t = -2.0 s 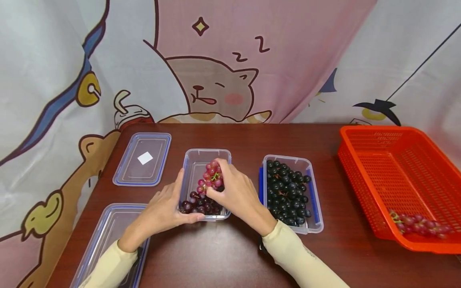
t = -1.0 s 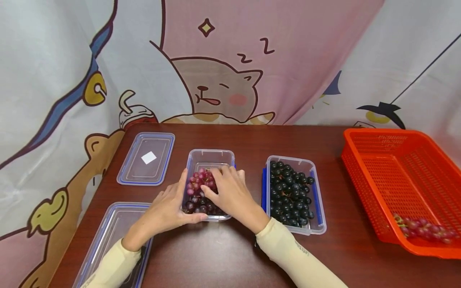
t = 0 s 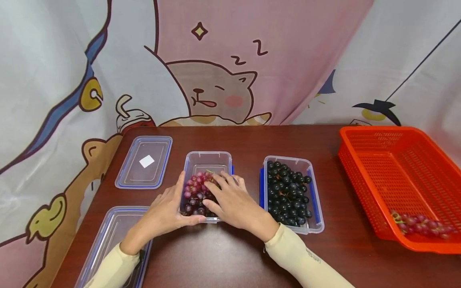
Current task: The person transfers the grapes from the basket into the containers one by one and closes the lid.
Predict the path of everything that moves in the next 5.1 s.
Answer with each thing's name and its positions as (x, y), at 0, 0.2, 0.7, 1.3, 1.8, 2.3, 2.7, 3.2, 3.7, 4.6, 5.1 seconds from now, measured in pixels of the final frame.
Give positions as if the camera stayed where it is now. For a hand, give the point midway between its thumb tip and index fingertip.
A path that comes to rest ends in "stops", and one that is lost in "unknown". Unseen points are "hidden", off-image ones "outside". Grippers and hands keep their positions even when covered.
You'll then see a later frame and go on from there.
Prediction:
right hand: (208, 192) (209, 192) (217, 191) (236, 181) (259, 174) (273, 172) (284, 170) (299, 168) (315, 169) (359, 163) (378, 162)

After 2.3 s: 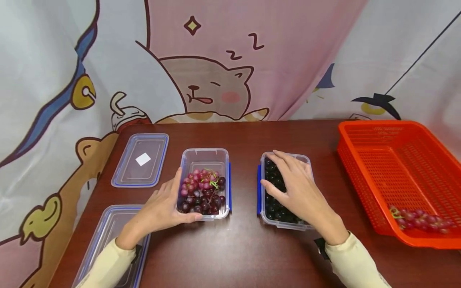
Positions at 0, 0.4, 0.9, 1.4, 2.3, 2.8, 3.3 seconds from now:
right hand: (270, 169) (282, 167) (297, 165) (313, 165) (357, 159) (377, 157) (394, 167)

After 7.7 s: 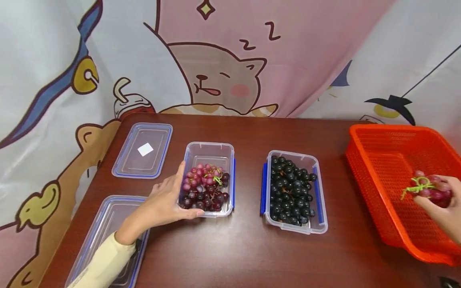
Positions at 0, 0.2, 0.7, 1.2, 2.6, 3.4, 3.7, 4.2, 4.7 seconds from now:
red grape bunch: hidden (433, 187) (424, 179) (409, 171) (331, 155) (298, 151) (291, 158) (268, 160) (246, 162)

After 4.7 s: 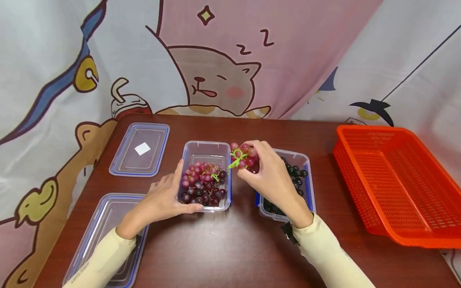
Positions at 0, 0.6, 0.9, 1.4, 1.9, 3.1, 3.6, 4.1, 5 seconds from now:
red grape bunch: (245, 158) (221, 160) (214, 159) (203, 155) (200, 156) (207, 157) stops
left hand: (196, 183) (195, 183) (195, 183) (195, 183) (195, 183) (196, 183) (195, 182) (195, 183) (177, 191)
right hand: (245, 159) (225, 159) (218, 157) (209, 155) (209, 152) (208, 175) (214, 182) (221, 184) unknown

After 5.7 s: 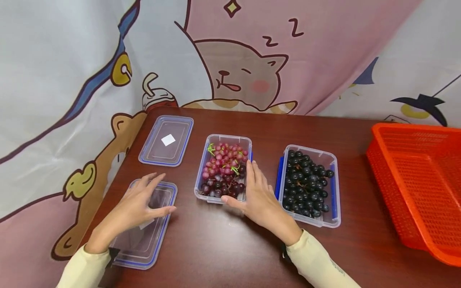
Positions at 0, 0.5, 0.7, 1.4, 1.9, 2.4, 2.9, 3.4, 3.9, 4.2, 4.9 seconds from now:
clear plastic lid with blue rim: (145, 224) (145, 224) (145, 224) (145, 224) (142, 222) (150, 214) (151, 211) (157, 198) (160, 184) (161, 177) (186, 166)
left hand: (175, 191) (163, 200) (157, 201) (141, 205) (137, 206) (136, 198) (135, 191) (138, 180) (141, 166) (143, 158) (170, 144)

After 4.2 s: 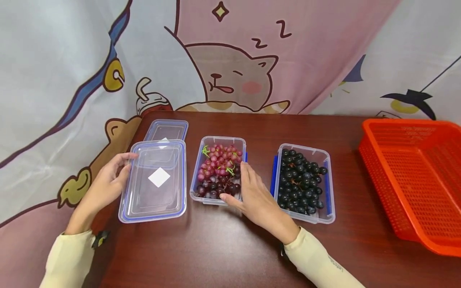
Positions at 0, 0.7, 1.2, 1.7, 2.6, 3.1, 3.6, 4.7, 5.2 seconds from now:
clear plastic lid with blue rim: (155, 180) (179, 168) (193, 165) (204, 161) (216, 140) (216, 136) (211, 145) (218, 166) (218, 168)
left hand: (138, 162) (164, 147) (180, 144) (190, 140) (194, 140) (194, 139) (191, 143) (204, 167) (204, 169)
right hand: (237, 178) (240, 174) (242, 162) (236, 159) (250, 145) (252, 143) (251, 148) (243, 166) (242, 169)

